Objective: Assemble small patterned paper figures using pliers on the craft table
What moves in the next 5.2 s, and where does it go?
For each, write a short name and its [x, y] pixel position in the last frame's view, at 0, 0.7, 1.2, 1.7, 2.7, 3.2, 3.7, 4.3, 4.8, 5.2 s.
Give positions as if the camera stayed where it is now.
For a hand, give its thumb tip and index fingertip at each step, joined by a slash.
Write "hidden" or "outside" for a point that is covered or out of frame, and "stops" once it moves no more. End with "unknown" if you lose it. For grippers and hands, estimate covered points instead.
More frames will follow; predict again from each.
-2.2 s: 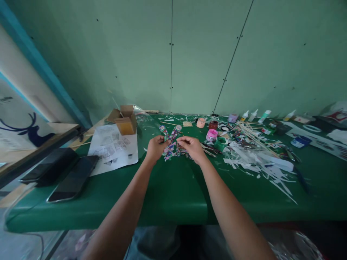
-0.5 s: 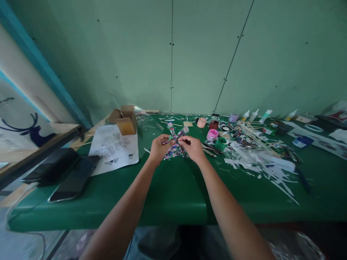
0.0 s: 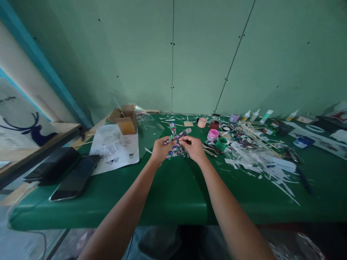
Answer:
left hand: [178, 141]/[172, 146] [179, 140]/[177, 141] [179, 141]/[175, 144] [178, 140]/[176, 142] [178, 139]/[178, 137] [179, 140]/[179, 139] [177, 139]/[175, 139] [175, 137]/[176, 140] [177, 140]/[174, 143] [180, 142]/[175, 148]
right hand: [180, 141]/[178, 141] [181, 141]/[177, 141] [182, 139]/[179, 139] [182, 140]/[179, 140] [183, 139]/[179, 140] [182, 139]/[181, 138] [180, 140]/[185, 137] [182, 140]/[178, 139] [181, 140]/[180, 139] [180, 140]/[184, 145]

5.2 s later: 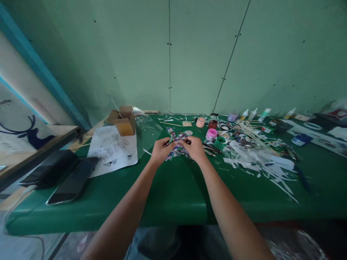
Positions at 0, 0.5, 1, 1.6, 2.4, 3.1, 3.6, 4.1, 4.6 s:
bunch of floral patterned paper strips: [175, 138] [173, 141] [174, 147] [174, 146] [171, 136] [171, 139] [168, 136] [166, 136] [152, 135]
left hand: [178, 142]/[173, 148] [177, 144]/[170, 148] [172, 144]/[175, 144] [174, 144]/[174, 143] [171, 137]/[171, 141] [171, 139]/[169, 140] [168, 136]/[168, 134] [174, 138]/[174, 143] [162, 133]/[161, 136]
right hand: [178, 140]/[183, 145] [179, 142]/[180, 148] [177, 146]/[175, 138] [178, 144]/[176, 144] [178, 142]/[176, 145] [185, 135]/[186, 130] [184, 137]/[185, 139] [187, 134]/[186, 140] [200, 130]/[194, 133]

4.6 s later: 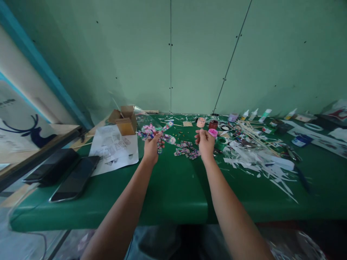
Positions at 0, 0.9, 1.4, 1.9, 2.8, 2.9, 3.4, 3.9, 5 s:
bunch of floral patterned paper strips: [153, 134] [155, 144] stops
small metal pliers: [216, 151] [203, 142] [199, 139] [196, 139] [186, 138] [186, 138] [186, 139] [185, 141] [183, 142]
left hand: [163, 133]/[162, 135] [172, 142]/[173, 136] [179, 146]/[177, 145] [177, 138]/[177, 139] [178, 133]/[177, 139] [177, 134]/[176, 139] [176, 137]/[176, 141] stops
right hand: [200, 130]/[195, 133] [203, 147]/[204, 144] [202, 141]/[203, 141] [200, 130]/[195, 134] [182, 141]/[184, 146] [182, 141]/[185, 145] [183, 143]/[186, 148] [183, 145]/[186, 150] [183, 147]/[186, 152]

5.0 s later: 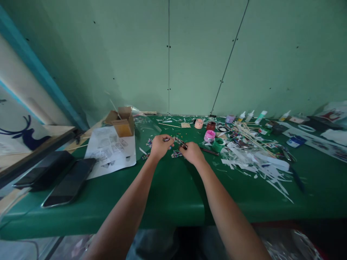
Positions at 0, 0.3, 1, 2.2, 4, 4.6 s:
small metal pliers: [182, 144] [182, 144] [184, 142] [181, 141] [189, 135] [205, 134]
single floral patterned paper strip: [171, 139] [171, 139] [173, 136] [168, 138] [173, 135] [163, 137]
left hand: [174, 139]/[174, 142] [175, 139]/[174, 144] [182, 140]/[178, 131] [175, 135]/[174, 137] [177, 136]/[177, 139] [165, 134]/[167, 140]
right hand: [181, 148]/[184, 153] [181, 148]/[184, 152] [180, 146]/[182, 152] [180, 144]/[181, 147] [181, 140]/[181, 141] [199, 134]/[198, 134]

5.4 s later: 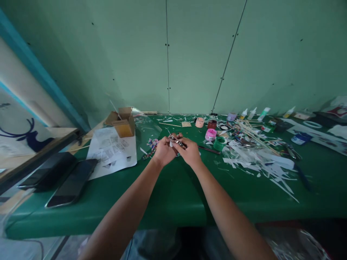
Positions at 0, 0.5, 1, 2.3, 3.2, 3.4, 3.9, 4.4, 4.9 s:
small metal pliers: [178, 142] [193, 132] [189, 132] [180, 139] [181, 140] [182, 139] [188, 133] [182, 139] [181, 140]
single floral patterned paper strip: [171, 142] [177, 135] [174, 136] [167, 135] [164, 133] [163, 134] [173, 141] [171, 135] [170, 136]
left hand: [173, 138]/[173, 140] [180, 137]/[176, 143] [181, 137]/[180, 144] [173, 133]/[174, 138] [169, 131]/[170, 135] [172, 132]/[172, 137] [182, 141]/[181, 142] [174, 133]/[172, 138] [173, 134]/[170, 139]
right hand: [174, 144]/[173, 145] [188, 134]/[188, 139] [186, 135]/[185, 138] [178, 143]/[179, 145] [178, 142]/[179, 147] [179, 140]/[181, 146] [184, 138]/[185, 142] [180, 141]/[183, 147] [180, 144]/[182, 147]

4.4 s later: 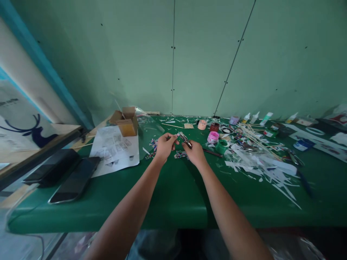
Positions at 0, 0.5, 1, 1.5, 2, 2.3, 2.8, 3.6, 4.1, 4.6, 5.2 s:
single floral patterned paper strip: [175, 136] [174, 137] [174, 137] [175, 137] [176, 137] [177, 138] [178, 138] [177, 138] [178, 138] [183, 144] [174, 137]
left hand: [178, 135]/[175, 139] [177, 135]/[173, 140] [175, 138]/[173, 142] [177, 136]/[176, 139] [178, 136]/[177, 139] [179, 136]/[179, 139] [181, 138]/[179, 141] [180, 138]/[178, 141] [179, 136]/[179, 139] [192, 146]/[193, 143] [181, 135]/[180, 137]

